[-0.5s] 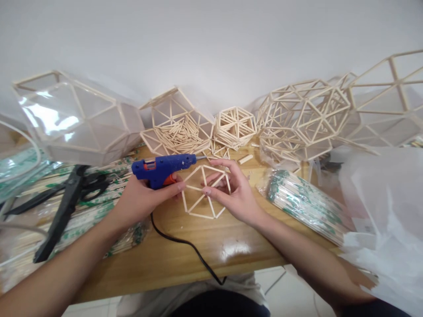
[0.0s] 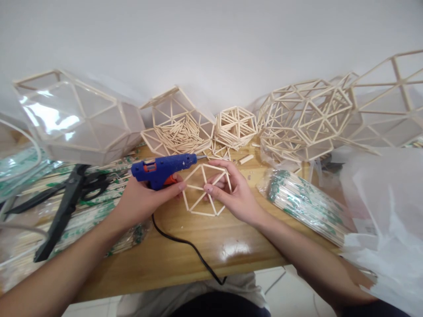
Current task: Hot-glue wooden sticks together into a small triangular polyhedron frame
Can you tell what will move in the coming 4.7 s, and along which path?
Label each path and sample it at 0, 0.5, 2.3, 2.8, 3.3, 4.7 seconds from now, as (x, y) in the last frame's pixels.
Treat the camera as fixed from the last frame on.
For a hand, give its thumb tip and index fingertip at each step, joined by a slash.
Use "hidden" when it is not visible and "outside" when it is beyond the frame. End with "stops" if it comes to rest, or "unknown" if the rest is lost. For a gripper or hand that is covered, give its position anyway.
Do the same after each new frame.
blue hot glue gun: (162, 167) (161, 167) (160, 167) (160, 167) (155, 164) (142, 161)
hexagonal wooden stick frame: (206, 189) (204, 187) (201, 181) (201, 182) (202, 180) (217, 161)
left hand: (191, 185)/(178, 182) (187, 182)/(176, 180) (180, 179)/(172, 178) (180, 180)/(173, 177) (179, 178)/(171, 176) (168, 168)/(165, 175)

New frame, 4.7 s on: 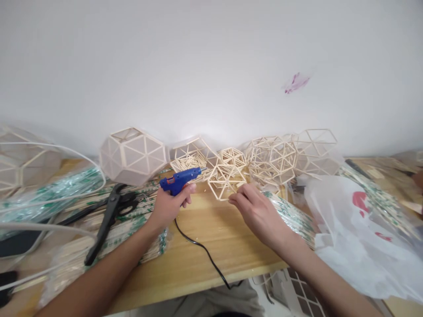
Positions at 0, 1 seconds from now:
hexagonal wooden stick frame: (227, 181) (231, 155)
right hand: (234, 199)/(232, 203) (235, 164)/(235, 168)

